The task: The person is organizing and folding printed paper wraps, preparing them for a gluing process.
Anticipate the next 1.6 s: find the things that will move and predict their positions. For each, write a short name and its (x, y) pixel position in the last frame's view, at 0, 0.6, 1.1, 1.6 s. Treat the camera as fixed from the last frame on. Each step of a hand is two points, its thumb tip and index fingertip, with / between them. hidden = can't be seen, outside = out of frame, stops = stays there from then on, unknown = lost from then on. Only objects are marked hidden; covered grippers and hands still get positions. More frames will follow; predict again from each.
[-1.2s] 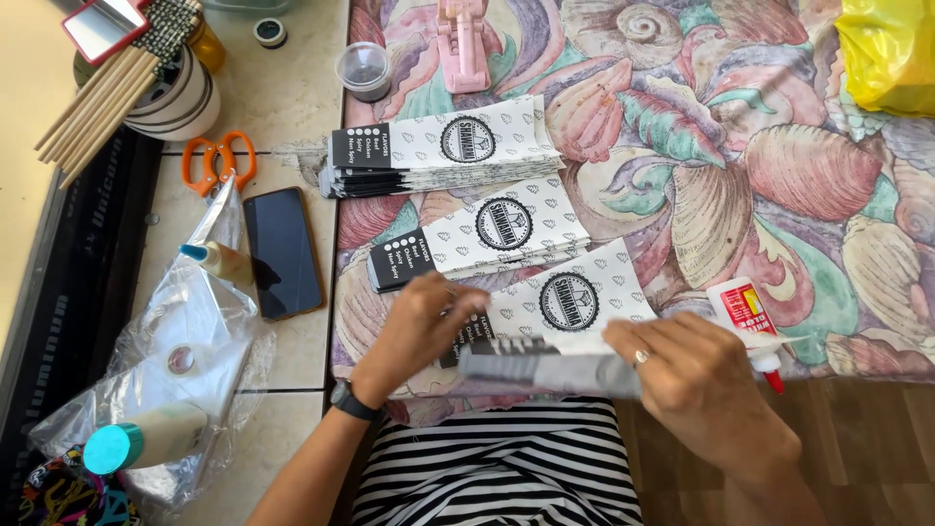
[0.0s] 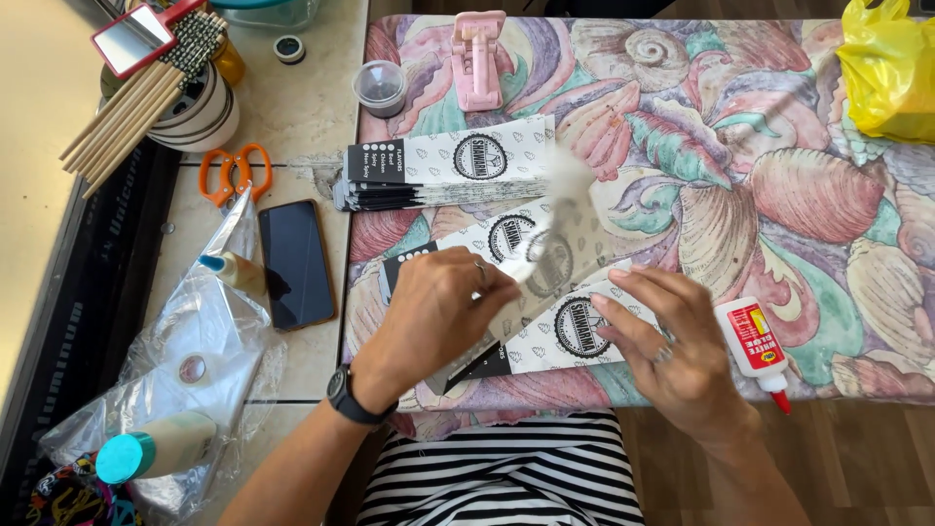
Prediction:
printed paper wrap: (529, 281) (557, 394) (572, 401) (604, 520)
printed paper wrap: hidden hidden (575, 330) (559, 306)
left hand: (511, 296)/(506, 297) (563, 387)/(547, 388) (533, 335)/(525, 338) (521, 326)/(505, 342)
right hand: (596, 328)/(591, 304) (581, 371)/(586, 361) (598, 432)/(602, 429) outside

